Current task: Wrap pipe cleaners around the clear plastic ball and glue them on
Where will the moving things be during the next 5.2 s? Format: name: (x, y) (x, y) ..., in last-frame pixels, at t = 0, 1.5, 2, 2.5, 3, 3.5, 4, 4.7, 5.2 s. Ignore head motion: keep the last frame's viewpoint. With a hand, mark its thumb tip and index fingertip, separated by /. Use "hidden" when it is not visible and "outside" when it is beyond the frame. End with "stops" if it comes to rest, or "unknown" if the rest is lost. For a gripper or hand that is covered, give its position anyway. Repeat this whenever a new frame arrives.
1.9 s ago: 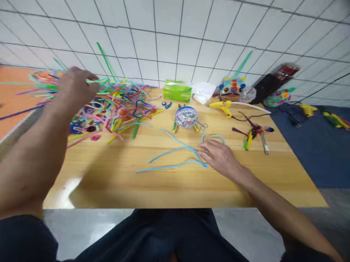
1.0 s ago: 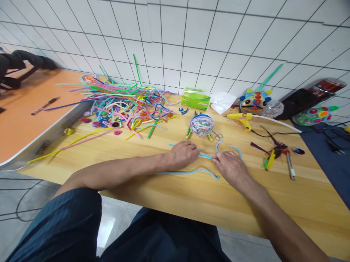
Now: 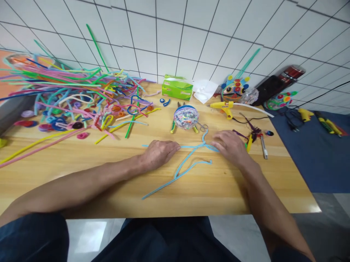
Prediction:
light blue pipe cleaner: (186, 147) (186, 149) (188, 152) (191, 148) (194, 145) (192, 149) (192, 149) (189, 149) (189, 149)
left hand: (177, 147)/(177, 149) (177, 149)/(180, 151) (180, 153)/(180, 158) (179, 149)/(177, 154) (177, 147)/(176, 151) (178, 150)/(176, 154) (177, 150)/(176, 152) (176, 143)/(176, 144) (170, 125)/(170, 129)
right hand: (211, 140)/(210, 139) (193, 149)/(191, 151) (197, 151)/(193, 152) (199, 150)/(194, 150) (202, 145)/(200, 146) (197, 148)/(194, 150) (196, 149)/(193, 151) (195, 148)/(192, 146) (194, 148)/(192, 148)

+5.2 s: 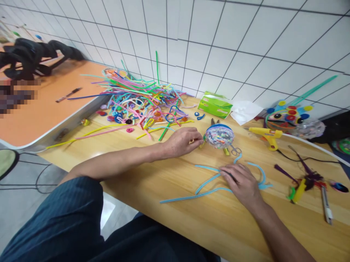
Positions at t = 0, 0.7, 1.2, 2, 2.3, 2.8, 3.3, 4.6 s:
bunch of short red, blue and pale green pipe cleaners: hidden hidden hidden hidden hidden hidden (177, 73) (213, 118)
left hand: (202, 140)/(201, 143) (174, 95)/(176, 99) (182, 97)/(180, 95) (183, 85)/(185, 86) (178, 100)/(179, 96) (182, 92)/(175, 89) (182, 69)/(171, 77) (207, 132)/(201, 133)
right hand: (222, 171)/(219, 170) (220, 171)/(218, 171) (221, 170)/(218, 170) (220, 169)/(217, 170) (220, 169)/(217, 170) (220, 169)/(216, 170) (220, 169)/(217, 170) (231, 164)/(227, 159)

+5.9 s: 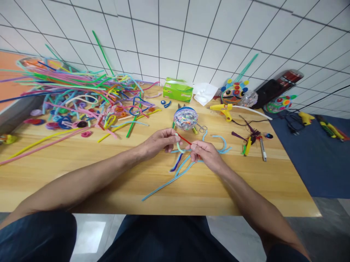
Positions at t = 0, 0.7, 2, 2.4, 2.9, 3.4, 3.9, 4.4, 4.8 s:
hot pink pipe cleaner: hidden hidden hidden (117, 37) (186, 76) (193, 148) (188, 155) stops
left hand: (184, 139)/(176, 140) (178, 137)/(170, 137) unknown
right hand: (189, 145)/(187, 151) (184, 148)/(182, 153) (182, 153)/(182, 156) (183, 152)/(181, 155) (212, 135)/(206, 129) (210, 135)/(205, 138) (202, 139)/(201, 144) (205, 136)/(205, 141) (201, 135)/(200, 138)

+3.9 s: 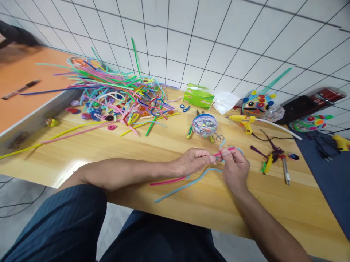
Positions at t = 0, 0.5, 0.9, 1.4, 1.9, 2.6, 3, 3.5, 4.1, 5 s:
hot pink pipe cleaner: (201, 162) (202, 163) (201, 162) (211, 157) (296, 152) (242, 150) stops
yellow hot glue gun: (244, 121) (244, 121) (244, 121) (244, 121) (244, 121) (244, 121) (244, 121) (245, 121) (254, 115) (234, 127)
left hand: (219, 158)/(214, 166) (214, 159)/(212, 167) (211, 159)/(205, 168) (212, 160)/(200, 167) (213, 154)/(204, 161) (203, 138)/(199, 114) (203, 140)/(201, 116) (207, 140)/(207, 115) stops
right hand: (222, 149)/(219, 154) (226, 146)/(223, 151) (222, 145)/(218, 148) (240, 138)/(235, 144) outside/(331, 130) (218, 135)/(219, 125) (221, 132)/(224, 127) (240, 127)/(246, 123) (237, 120)/(245, 121) (229, 130)/(232, 125)

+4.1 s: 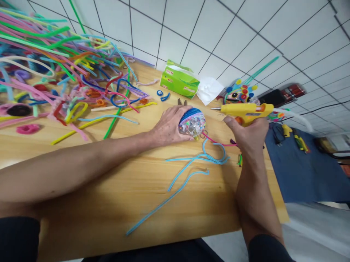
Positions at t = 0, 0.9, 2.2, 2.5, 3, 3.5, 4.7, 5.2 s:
yellow hot glue gun: (246, 111) (225, 126) stops
right hand: (225, 116)/(233, 117) (216, 128)/(220, 122) (214, 127)/(217, 121) (215, 128)/(217, 122) (217, 128)/(219, 122) (219, 128)/(220, 122) (219, 129)/(219, 124) (219, 129)/(219, 125)

